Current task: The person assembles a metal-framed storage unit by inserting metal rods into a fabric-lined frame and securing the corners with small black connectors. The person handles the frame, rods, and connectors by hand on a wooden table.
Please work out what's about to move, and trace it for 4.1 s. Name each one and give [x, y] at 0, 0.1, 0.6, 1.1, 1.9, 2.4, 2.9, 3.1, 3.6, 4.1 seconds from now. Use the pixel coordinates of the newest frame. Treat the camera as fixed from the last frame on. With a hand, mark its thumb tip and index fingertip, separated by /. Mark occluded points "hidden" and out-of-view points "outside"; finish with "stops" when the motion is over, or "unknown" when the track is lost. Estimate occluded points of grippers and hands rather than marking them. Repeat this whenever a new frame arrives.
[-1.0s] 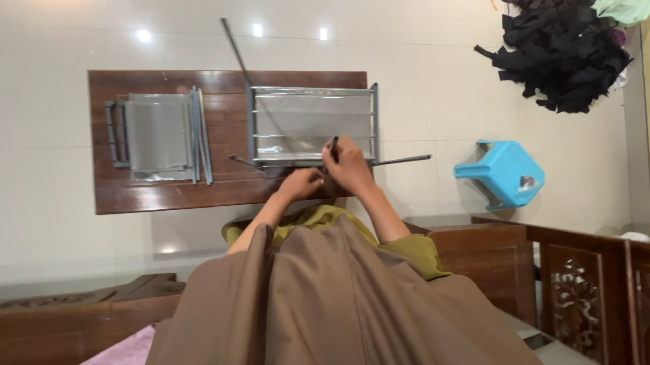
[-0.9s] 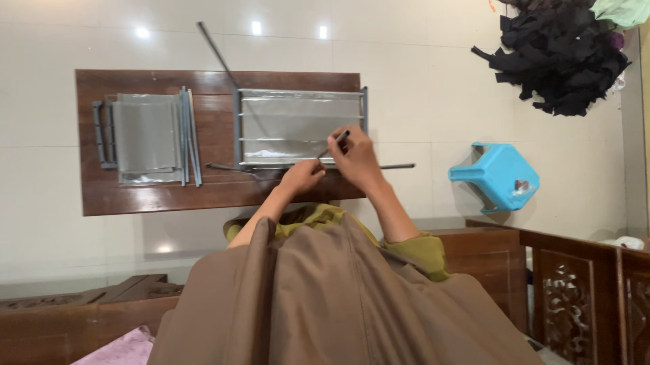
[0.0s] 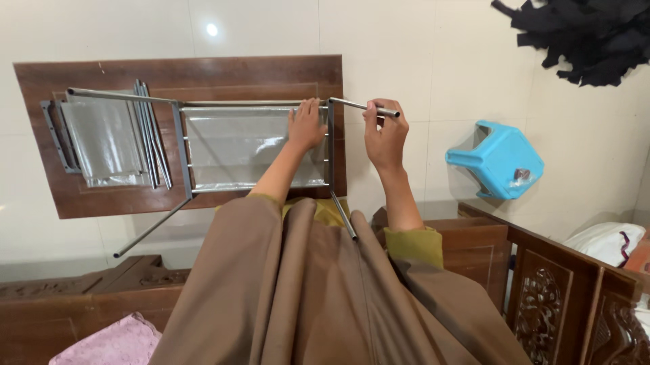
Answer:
gray metal rod: [364, 106] [363, 110] [352, 107] [351, 98] [339, 102] [349, 98] [347, 99] [346, 100] [371, 101] [371, 101]
left hand: [324, 129]/[316, 101] [327, 128]/[318, 98] [337, 117]/[328, 102] [338, 115]/[331, 92] [329, 131]/[327, 95] [329, 133]/[326, 96] [331, 137]/[324, 102] [334, 136]/[327, 112] [294, 173]/[294, 159] [218, 236]/[218, 228]
right hand: [370, 105]/[368, 107] [370, 103]/[368, 105] [355, 97]/[356, 97] [355, 85]/[347, 88] [350, 87]/[348, 106] [342, 90]/[346, 97] [333, 90]/[351, 107] [332, 100]/[344, 103] [266, 180]/[277, 181] [174, 243]/[195, 236]

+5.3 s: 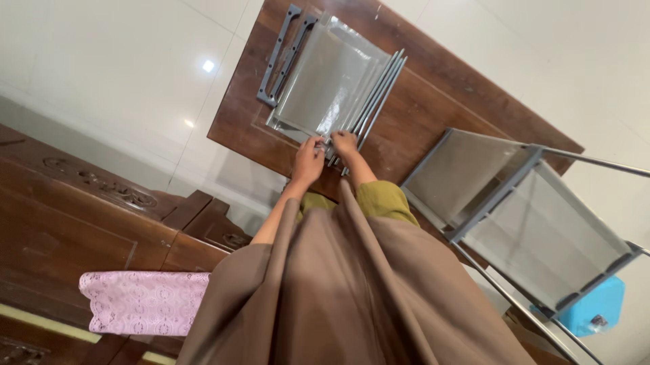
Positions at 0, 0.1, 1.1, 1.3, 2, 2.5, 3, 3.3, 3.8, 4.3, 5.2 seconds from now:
glossy gray fabric sheet: [327, 81] [329, 81] [359, 134] [416, 160] [555, 254] [562, 281] [575, 295] [580, 303] [575, 301] [574, 305] [566, 299]
left hand: [321, 149]/[322, 138] [318, 149]/[318, 140] [374, 182]/[361, 165] [416, 231]/[400, 202] [522, 311]/[519, 287] [546, 332]/[540, 305] [556, 348]/[550, 321] [568, 357]/[559, 328] [567, 359]/[566, 330] [559, 345]/[555, 318] [550, 341]/[539, 306]
right hand: [333, 133]/[331, 137] [334, 134]/[331, 139] [352, 249]/[352, 228] [415, 298]/[415, 290] outside/[599, 355] [572, 362]/[613, 345] outside/[623, 358] outside/[629, 363] [572, 360]/[633, 354] outside outside

